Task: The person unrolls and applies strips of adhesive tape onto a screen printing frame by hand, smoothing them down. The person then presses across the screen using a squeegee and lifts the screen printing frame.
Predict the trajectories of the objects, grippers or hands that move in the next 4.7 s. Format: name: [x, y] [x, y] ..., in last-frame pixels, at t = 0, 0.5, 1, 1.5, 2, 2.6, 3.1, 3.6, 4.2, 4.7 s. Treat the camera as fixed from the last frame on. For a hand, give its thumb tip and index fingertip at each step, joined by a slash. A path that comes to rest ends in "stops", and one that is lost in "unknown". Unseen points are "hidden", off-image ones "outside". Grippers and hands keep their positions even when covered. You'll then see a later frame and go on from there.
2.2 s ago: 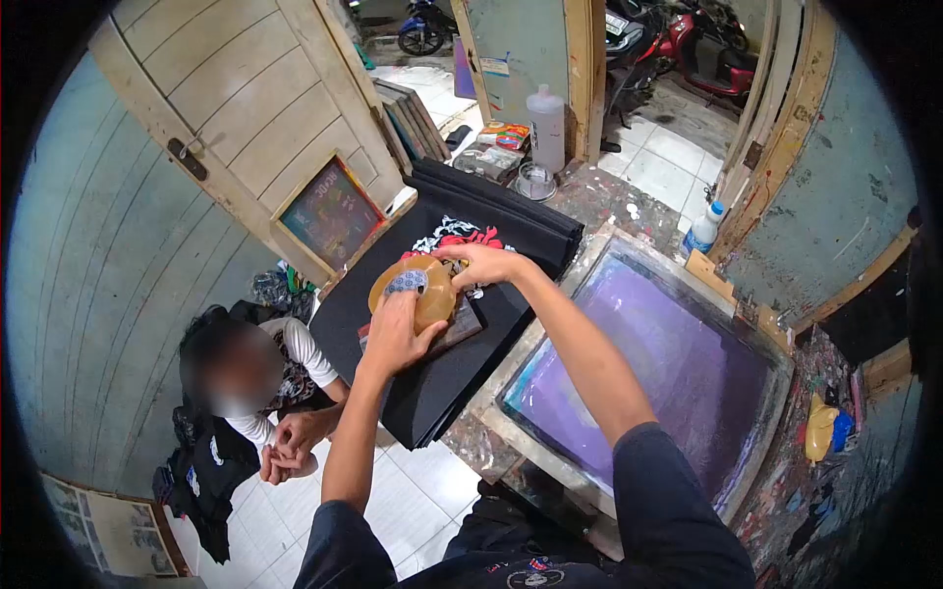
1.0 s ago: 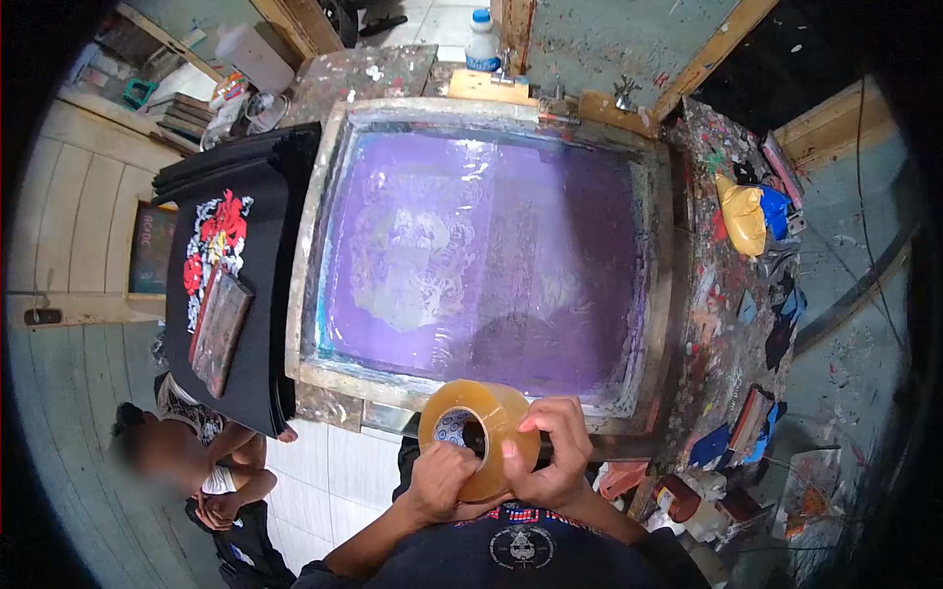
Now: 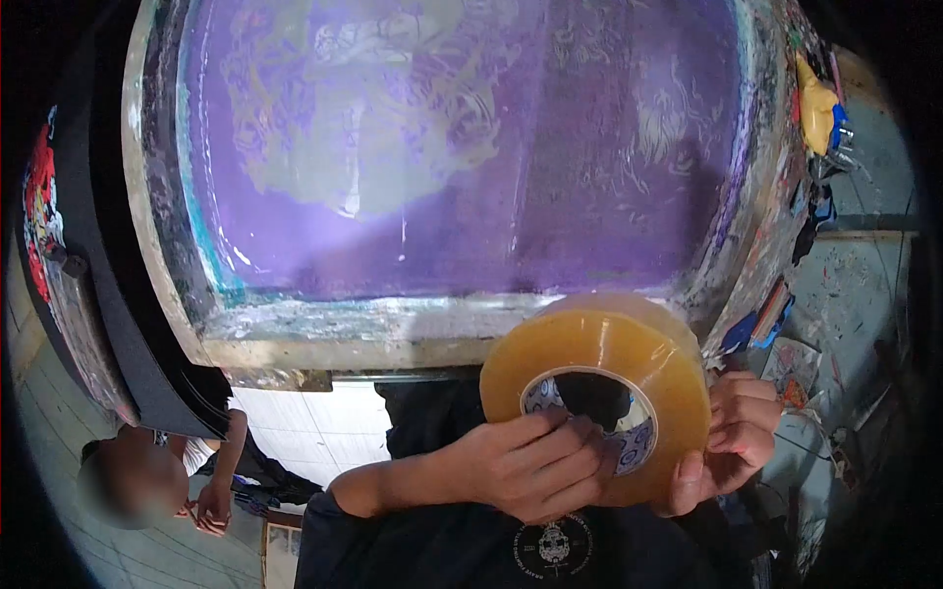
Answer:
roll of clear yellowish packing tape: [595, 403] [557, 438] [543, 432] [558, 403] [553, 411] [560, 402] [583, 441] [608, 461] [579, 467] [573, 468]
left hand: [586, 470]/[596, 451] [546, 490]/[564, 468] [527, 495]/[549, 470] [539, 492]/[565, 460] [529, 489]/[543, 471] [532, 469]/[549, 456] [550, 483]/[553, 466] [591, 467]/[576, 476] [576, 471]/[565, 474] [561, 465]/[551, 467]
right hand: [666, 468]/[713, 443] [641, 483]/[652, 469] [616, 501]/[655, 470] [620, 457]/[674, 428] [634, 479]/[660, 439] [700, 428]/[698, 412] [693, 478]/[706, 462] [650, 506]/[722, 427] [616, 495]/[676, 484] [619, 501]/[681, 506]

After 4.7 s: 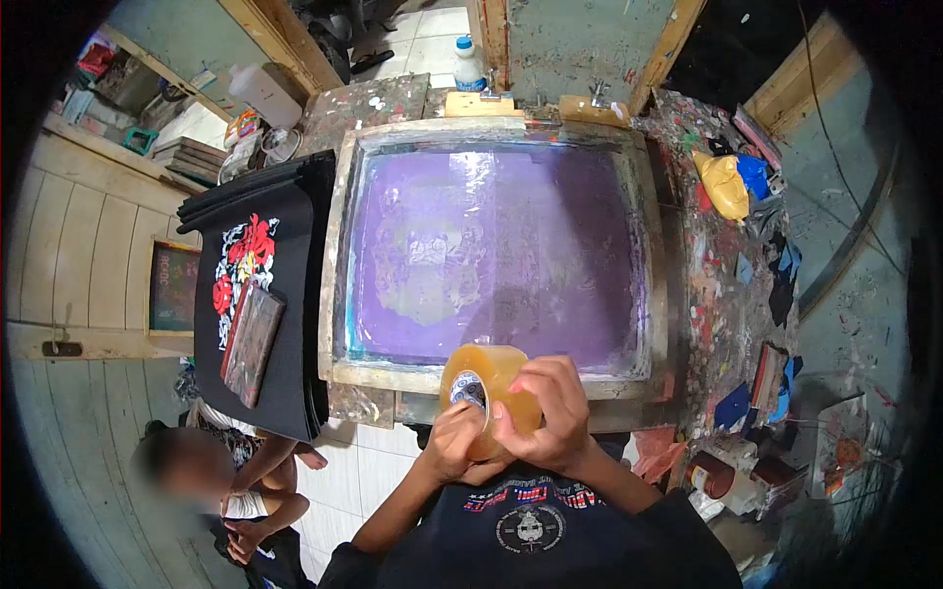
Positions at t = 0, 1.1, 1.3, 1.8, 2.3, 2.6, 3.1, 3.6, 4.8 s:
roll of clear yellowish packing tape: [485, 395] [489, 399] [495, 404] [495, 406] [502, 400] [500, 395] [494, 405] [447, 391] [437, 412]
left hand: [510, 449]/[490, 424] [520, 455]/[498, 429] [518, 462]/[500, 434] [519, 461]/[501, 433] [522, 452]/[505, 420] [519, 447]/[501, 415] [517, 464]/[507, 420] [380, 452]/[456, 377] [387, 518]/[465, 383]
right hand: [503, 404]/[520, 384] [533, 418]/[527, 400] [542, 415]/[542, 403] [536, 426]/[536, 396] [494, 431]/[511, 367] [487, 429]/[507, 381] [484, 439]/[493, 370] [428, 451]/[435, 396] [439, 485]/[418, 457]

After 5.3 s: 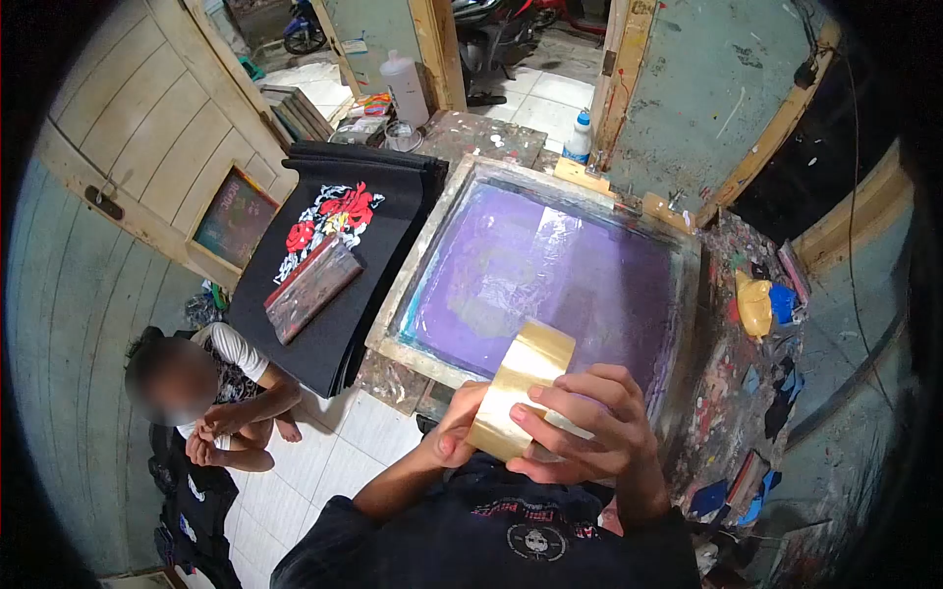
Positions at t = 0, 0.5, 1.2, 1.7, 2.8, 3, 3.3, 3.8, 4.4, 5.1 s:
roll of clear yellowish packing tape: [520, 389] [505, 435] [531, 382] [534, 369] [530, 371] [531, 370] [527, 367] [525, 371] stops
left hand: [434, 441]/[530, 380] [426, 389]/[504, 419] [505, 477]/[536, 404] [463, 450]/[538, 381] [476, 435]/[532, 380] [476, 434]/[534, 379] [448, 419]/[531, 371] [442, 377]/[528, 360] [491, 358]/[539, 359] [543, 416]/[544, 375]
right hand: [515, 457]/[516, 419] [530, 466]/[512, 461] [498, 422]/[536, 346] [497, 420]/[522, 378] [493, 425]/[515, 396] [493, 427]/[511, 406] [492, 428]/[505, 412] [502, 426]/[510, 403] [520, 417]/[531, 393] [554, 375]/[557, 356]

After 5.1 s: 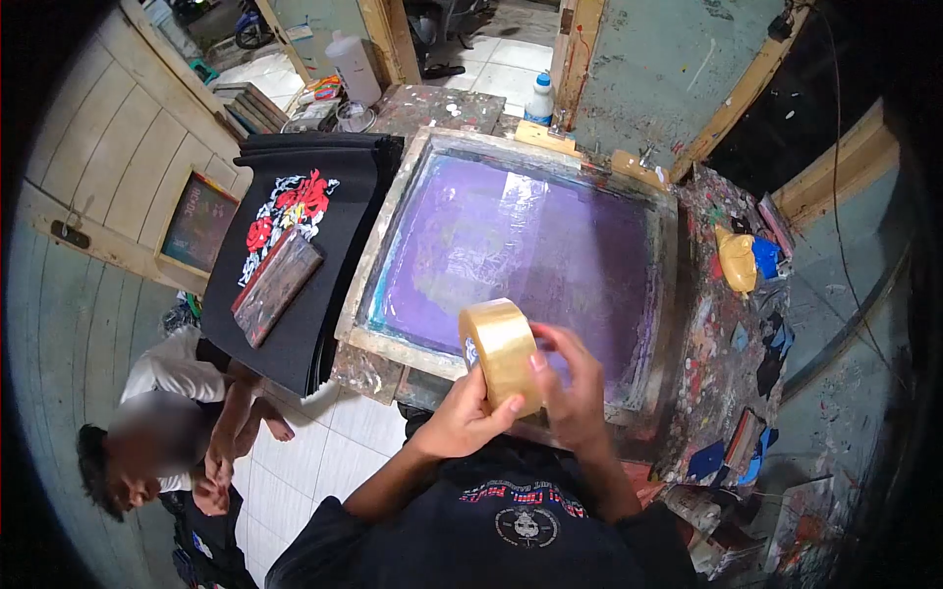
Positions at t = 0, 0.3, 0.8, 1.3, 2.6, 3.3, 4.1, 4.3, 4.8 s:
roll of clear yellowish packing tape: [500, 356] [503, 358] [512, 358] [503, 361] [523, 365] [543, 360] [338, 291] [330, 192] [336, 324]
strip of clear adhesive tape: hidden hidden hidden hidden hidden hidden [546, 238] [599, 367] [651, 527]
left hand: [520, 398]/[518, 354] [480, 372]/[510, 361] [501, 369]/[514, 344] [466, 385]/[501, 347] [537, 427]/[536, 358] [541, 425]/[529, 369] [371, 314]/[331, 288] [384, 318]/[371, 233] [358, 490]/[379, 462]
right hand: [527, 355]/[529, 333] [504, 372]/[493, 349] [508, 389]/[510, 350] [488, 389]/[490, 360] [546, 379]/[537, 364] [569, 375]/[573, 350] [693, 174]/[689, 173] [801, 330]/[808, 325] [791, 431]/[793, 430]

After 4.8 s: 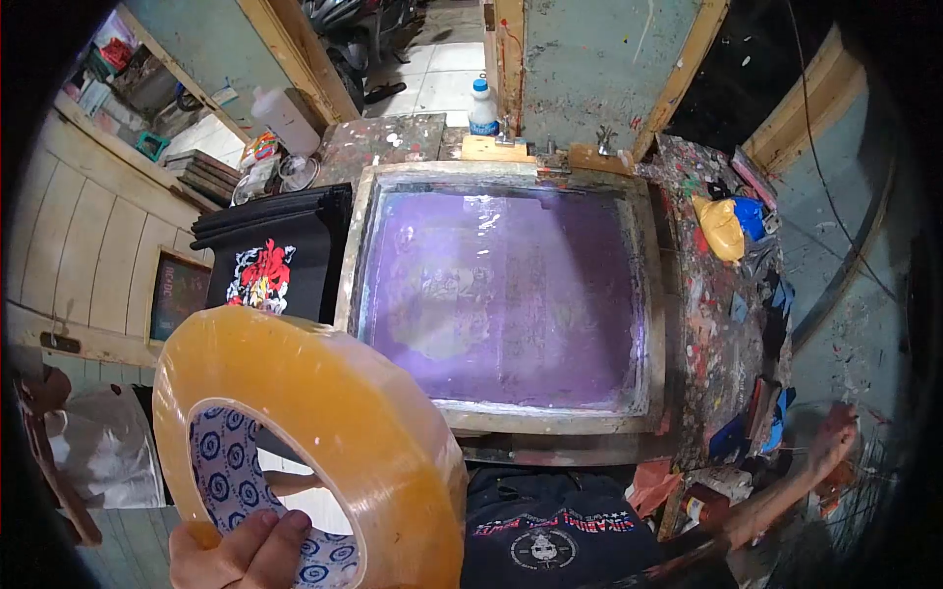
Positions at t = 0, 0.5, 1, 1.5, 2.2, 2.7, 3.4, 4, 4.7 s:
roll of clear yellowish packing tape: [302, 459] [386, 294] [423, 239] stops
strip of clear adhesive tape: [663, 554] [712, 496] [775, 380] [749, 329] [711, 302] [776, 364] [694, 323] [654, 280] [641, 287]
left hand: outside/[371, 581] [422, 364]/[447, 345] [481, 271]/[461, 226] [667, 422]/[697, 392] [480, 235]/[527, 227] [672, 402]/[695, 388] [604, 210]/[607, 210] [626, 190]/[626, 184] [623, 196]/[624, 186]
right hand: [806, 402]/[808, 400] [841, 389]/[846, 385] [817, 378]/[818, 344] [817, 299]/[808, 266] [803, 398]/[805, 358] [864, 344]/[875, 307] [739, 444]/[740, 437] [640, 415]/[654, 415] [631, 405]/[659, 405]

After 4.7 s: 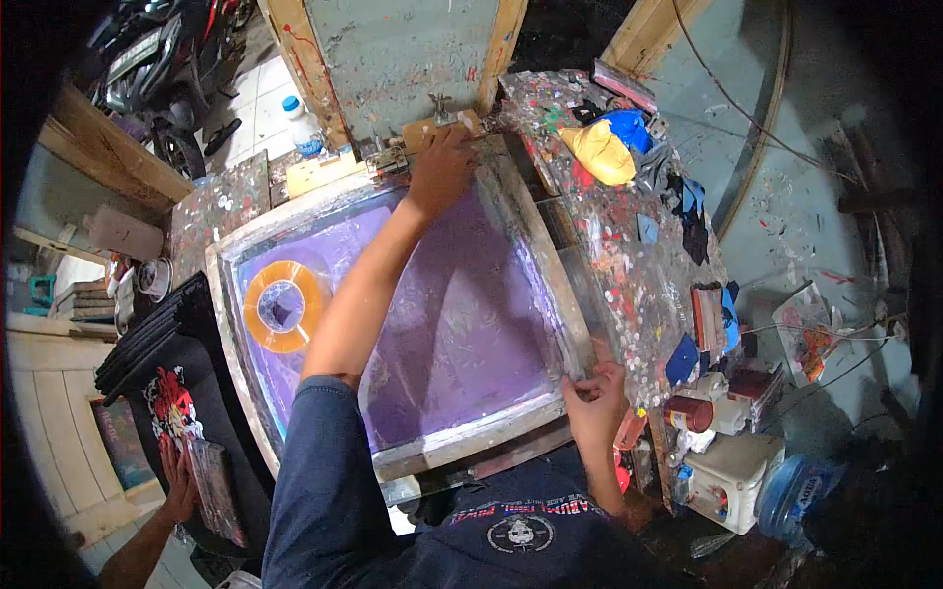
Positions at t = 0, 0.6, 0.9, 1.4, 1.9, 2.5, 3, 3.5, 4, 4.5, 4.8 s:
strip of clear adhesive tape: [528, 265] [529, 267] [530, 267] [530, 264] [533, 265] [535, 260] [539, 269] [542, 278] [536, 262] stops
left hand: [476, 164]/[474, 153] [469, 166]/[468, 157] [472, 168]/[470, 161] [471, 170]/[467, 165] [472, 170]/[469, 167] [472, 157]/[478, 143] [500, 221]/[491, 185] [504, 204]/[487, 170] [481, 178]/[473, 162] [324, 337]/[292, 313] [330, 337]/[300, 327]
right hand: [566, 382]/[595, 370] [568, 382]/[597, 365] [569, 381]/[598, 362] [567, 381]/[595, 358] [565, 374]/[596, 348] [569, 379]/[599, 347] [549, 387]/[553, 365] [541, 403]/[557, 394] [534, 401]/[553, 386] [337, 288]/[304, 240] [331, 303]/[301, 263]

